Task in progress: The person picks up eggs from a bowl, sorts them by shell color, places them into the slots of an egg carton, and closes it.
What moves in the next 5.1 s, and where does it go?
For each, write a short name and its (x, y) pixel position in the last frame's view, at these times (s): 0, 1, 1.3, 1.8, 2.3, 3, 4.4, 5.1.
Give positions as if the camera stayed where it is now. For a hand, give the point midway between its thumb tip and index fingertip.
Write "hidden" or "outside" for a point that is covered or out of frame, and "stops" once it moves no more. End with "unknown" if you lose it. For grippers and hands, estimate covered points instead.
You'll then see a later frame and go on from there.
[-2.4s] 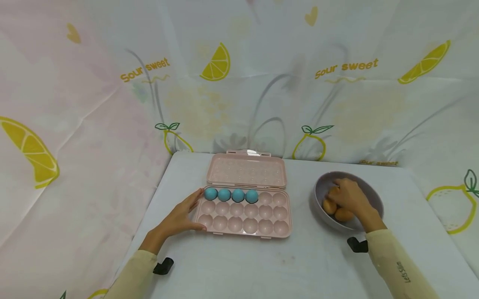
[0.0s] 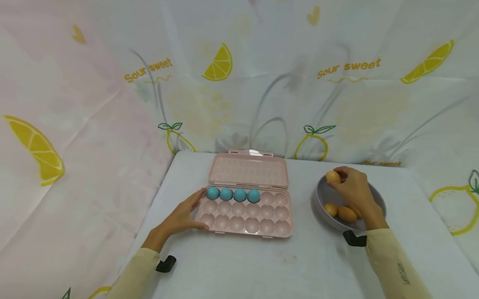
brown egg: (333, 178) (276, 172) (262, 177) (244, 184) (226, 195) (211, 203) stops
right hand: (327, 177) (270, 173) (256, 179) (237, 186) (221, 196) (206, 203) (206, 205) (235, 188)

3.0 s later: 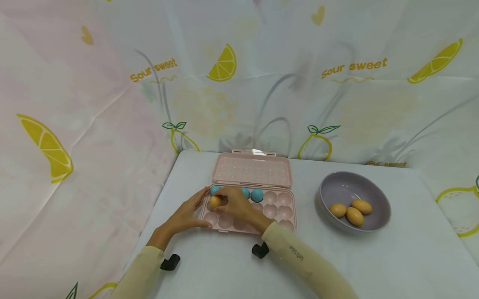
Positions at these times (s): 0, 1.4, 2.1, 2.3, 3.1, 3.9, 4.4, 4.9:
right hand: (209, 202) (210, 204) (239, 188) (252, 188) (320, 175) (354, 200) (355, 206) (354, 205)

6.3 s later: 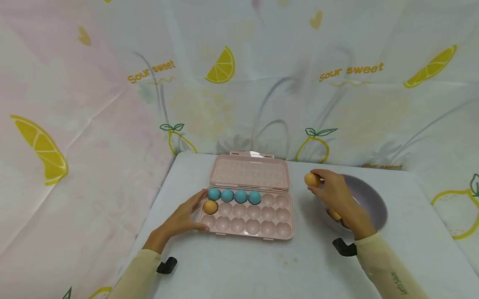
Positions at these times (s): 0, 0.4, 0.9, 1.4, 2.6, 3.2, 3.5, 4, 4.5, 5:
brown egg: (311, 179) (294, 183) (275, 184) (257, 185) (232, 199) (225, 206) stops
right hand: (307, 181) (290, 183) (270, 185) (253, 187) (226, 200) (219, 208) (218, 209) (218, 209) (222, 209) (253, 199)

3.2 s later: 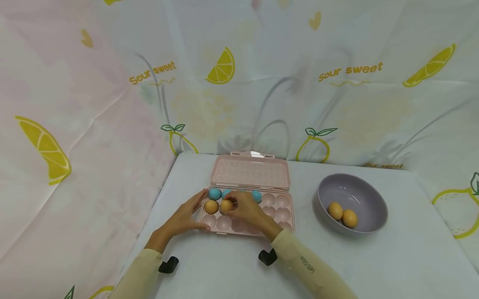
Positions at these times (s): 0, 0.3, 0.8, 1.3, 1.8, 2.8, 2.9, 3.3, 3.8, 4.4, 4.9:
brown egg: (335, 211) (335, 211) (335, 211) (335, 211) (335, 211) (332, 209) (333, 208) (333, 207) (332, 207) (334, 197) (327, 186)
right hand: (220, 207) (219, 209) (218, 209) (223, 209) (253, 198) (337, 210) (337, 211) (336, 210) (335, 209) (331, 196) (323, 186)

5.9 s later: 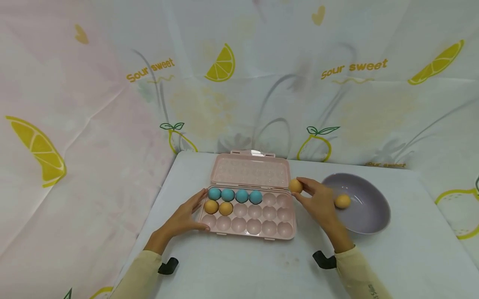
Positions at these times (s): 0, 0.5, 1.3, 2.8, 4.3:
brown egg: (296, 186) (278, 195) (257, 204) (240, 208) (239, 210)
right hand: (291, 188) (273, 197) (252, 206) (234, 211) (270, 193)

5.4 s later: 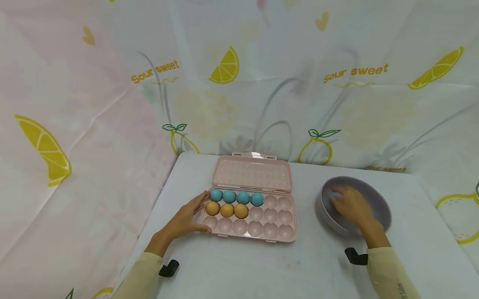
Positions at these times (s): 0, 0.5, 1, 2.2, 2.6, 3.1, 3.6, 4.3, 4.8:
brown egg: hidden (346, 209) (347, 210) (350, 210) (348, 204) (338, 189) (321, 182) (284, 195) (268, 202)
right hand: (329, 194) (340, 208) (344, 213) (347, 210) (344, 205) (333, 190) (316, 183) (280, 197) (263, 204)

